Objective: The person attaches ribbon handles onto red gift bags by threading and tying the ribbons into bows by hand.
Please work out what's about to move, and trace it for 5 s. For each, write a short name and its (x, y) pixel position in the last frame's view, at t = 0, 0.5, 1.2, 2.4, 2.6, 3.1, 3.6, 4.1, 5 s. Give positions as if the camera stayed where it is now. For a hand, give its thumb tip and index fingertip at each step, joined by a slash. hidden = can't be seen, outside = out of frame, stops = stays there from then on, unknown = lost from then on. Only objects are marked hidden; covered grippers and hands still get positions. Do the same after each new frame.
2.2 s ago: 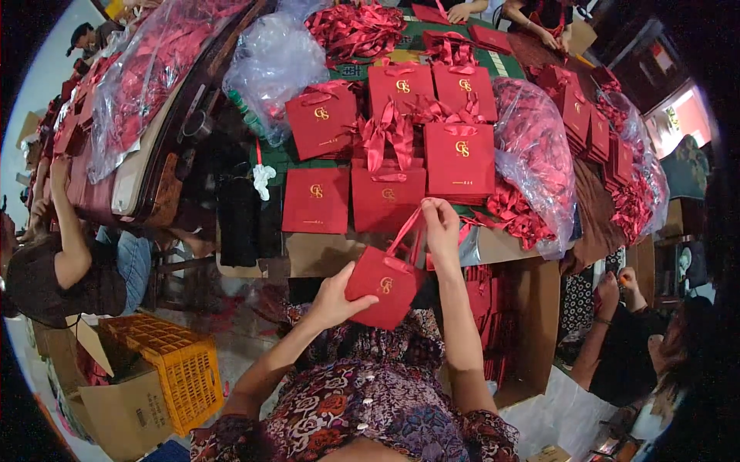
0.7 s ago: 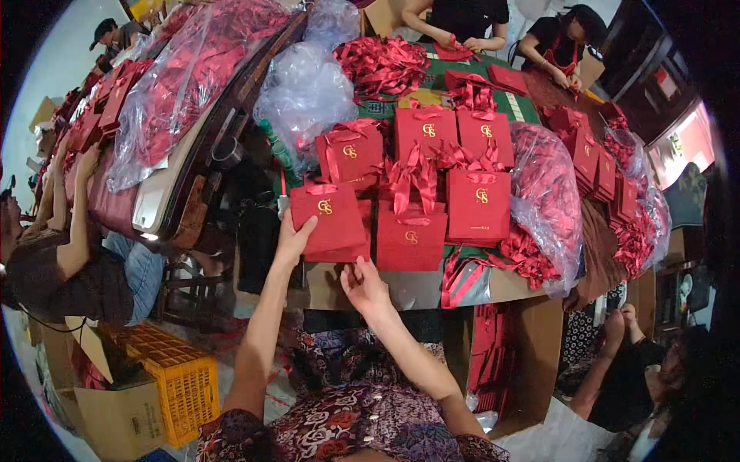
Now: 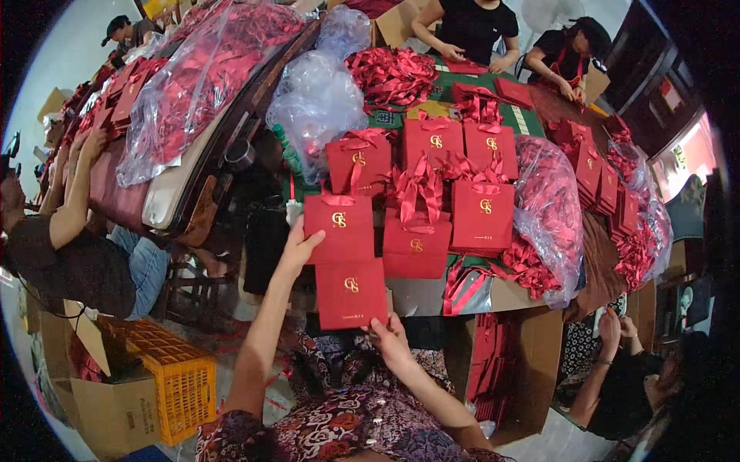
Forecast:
red gift bag with gold logo: (350, 293) (359, 309) (352, 305) (357, 305) (353, 303) (353, 305) (372, 300) (373, 311) (374, 310)
red gift bag with gold logo: hidden hidden hidden hidden hidden hidden (318, 296) (318, 296) (329, 321)
red satin ribbon: hidden hidden hidden (454, 291) (450, 291) (444, 299) (440, 307) (442, 309) (448, 307)
left hand: (325, 231)/(319, 211) (334, 237)/(315, 212) (351, 249)/(343, 219) (347, 284)/(344, 259) (350, 282)/(344, 255) (357, 289)/(354, 270) (372, 292)/(373, 281) (373, 297)/(375, 288) (337, 286)/(328, 269)
right hand: (374, 318)/(375, 315) (383, 332)/(386, 328) (373, 328)/(376, 325) (461, 254)/(470, 257) (461, 259)/(466, 261) (391, 295)/(391, 292) (385, 291)/(387, 291) (383, 294)/(389, 292) (391, 303)/(403, 295)

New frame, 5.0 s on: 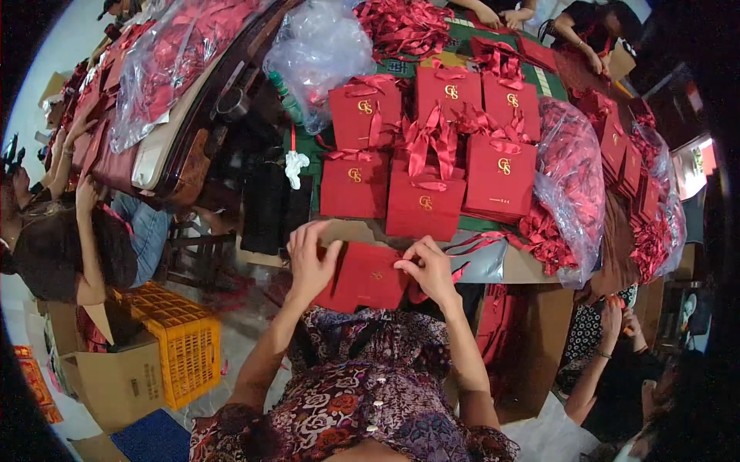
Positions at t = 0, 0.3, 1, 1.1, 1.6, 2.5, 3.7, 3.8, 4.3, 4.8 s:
red gift bag with gold logo: (371, 276) (374, 283) (371, 278) (376, 281) (389, 284) (364, 278) (370, 253) (367, 254) (366, 263) (365, 268)
red gift bag with gold logo: (327, 283) (332, 285) (338, 235) stops
red satin ribbon: (457, 275) (458, 271) hidden hidden hidden (403, 269) (395, 242) (397, 245) (384, 233) (385, 228)
left hand: (338, 245)/(329, 226) (328, 259)/(325, 244) (372, 250)/(369, 236) (381, 276)/(380, 260) (386, 284)/(395, 279) (370, 255)/(362, 245) (368, 283)/(370, 272) (365, 280)/(365, 264) (348, 249)/(347, 227) (349, 254)/(349, 240)
right hand: (395, 266)/(409, 258) (400, 272)/(413, 265) (399, 278)/(414, 271) (396, 277)/(411, 270) (406, 272)/(409, 272) (431, 295)/(432, 288) (377, 291)/(371, 276) (375, 290)/(372, 277) (374, 256)/(378, 251) (364, 255)/(370, 253)

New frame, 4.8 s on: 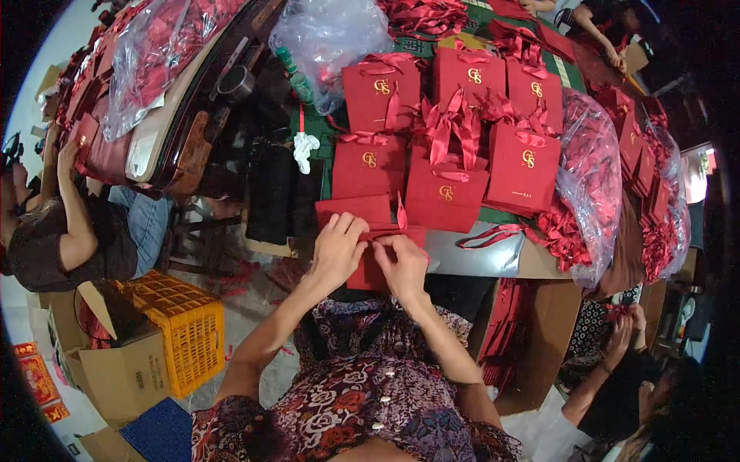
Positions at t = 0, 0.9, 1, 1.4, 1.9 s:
red gift bag with gold logo: (379, 259) (391, 265) (390, 266) (396, 277) (398, 283)
left hand: (363, 243)/(364, 230) (366, 250)/(372, 242) (370, 252)/(373, 244) (385, 270)/(385, 264) (385, 270)/(384, 266)
right hand: (379, 245)/(385, 243) (381, 253)/(389, 243) (383, 254)/(391, 243) (397, 257)/(397, 257) (393, 259)/(391, 255)

